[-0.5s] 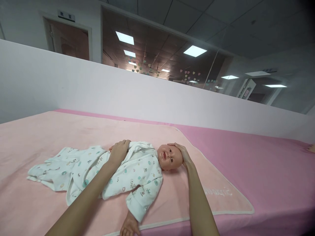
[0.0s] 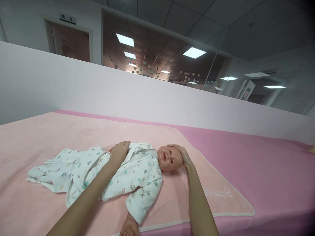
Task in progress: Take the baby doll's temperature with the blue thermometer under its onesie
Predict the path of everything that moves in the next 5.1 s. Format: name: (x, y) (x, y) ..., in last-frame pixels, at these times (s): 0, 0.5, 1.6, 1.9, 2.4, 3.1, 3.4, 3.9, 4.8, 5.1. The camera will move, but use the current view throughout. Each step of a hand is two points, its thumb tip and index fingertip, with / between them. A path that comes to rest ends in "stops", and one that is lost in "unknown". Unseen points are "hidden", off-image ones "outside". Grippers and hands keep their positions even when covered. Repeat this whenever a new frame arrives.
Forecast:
thermometer with blue end: hidden hidden hidden hidden hidden hidden hidden (155, 141) (139, 144) (140, 144)
left hand: (126, 150)/(130, 145) (126, 150)/(130, 145) (126, 150)/(130, 145) (127, 150)/(130, 145) (126, 150)/(130, 145) (138, 148)/(138, 148) (136, 146)/(137, 147) (144, 155)/(147, 158) (131, 139)/(134, 139) (131, 140)/(134, 140)
right hand: (174, 146)/(170, 146) (174, 145)/(169, 146) (174, 145)/(170, 146) (175, 144)/(170, 144) (175, 145)/(170, 145) (170, 146)/(168, 145) (143, 150)/(140, 150) (165, 145)/(165, 143) (148, 147)/(149, 145) (149, 147)/(149, 146)

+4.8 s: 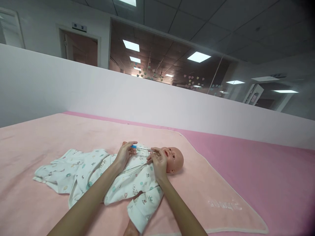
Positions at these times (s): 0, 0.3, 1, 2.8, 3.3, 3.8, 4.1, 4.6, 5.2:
thermometer with blue end: (143, 148) (143, 148) (145, 148) hidden hidden (184, 192) stops
white patterned baby onesie: (127, 180) (127, 180) (127, 180) (127, 180) (122, 168) stops
left hand: (134, 143)/(137, 143) (134, 143)/(137, 143) (137, 143)/(137, 144) (152, 166)/(157, 161) (152, 164)/(155, 155) (153, 159)/(155, 156) (151, 160)/(154, 157) stops

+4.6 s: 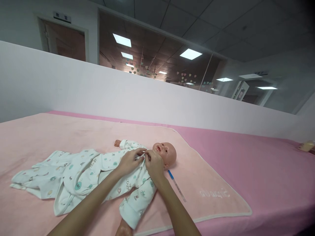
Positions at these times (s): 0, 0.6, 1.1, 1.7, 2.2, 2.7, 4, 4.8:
white patterned baby onesie: (113, 166) (113, 166) (113, 166) (112, 166) (112, 165) (112, 166) (117, 179) (116, 178)
left hand: (144, 156)/(148, 151) (143, 156)/(148, 153) (142, 156)/(147, 152) (140, 156)/(146, 154) (140, 155)/(146, 155) (145, 155)/(143, 158) (134, 164)/(141, 155) (133, 164)/(139, 145)
right hand: (148, 155)/(143, 155) (148, 156)/(143, 154) (149, 156)/(144, 153) (148, 155)/(144, 151) (149, 155)/(146, 151) (149, 156)/(145, 150) (142, 156)/(139, 157) (141, 157)/(139, 158)

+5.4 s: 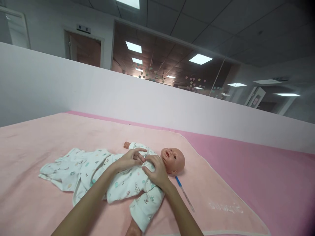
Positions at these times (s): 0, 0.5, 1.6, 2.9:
left hand: (143, 164)/(147, 152) (135, 175)/(137, 167) (125, 173)/(131, 167) (129, 168)/(131, 169)
right hand: (144, 167)/(144, 161) (139, 166)/(139, 164) (135, 165)/(134, 166) (136, 164)/(136, 165)

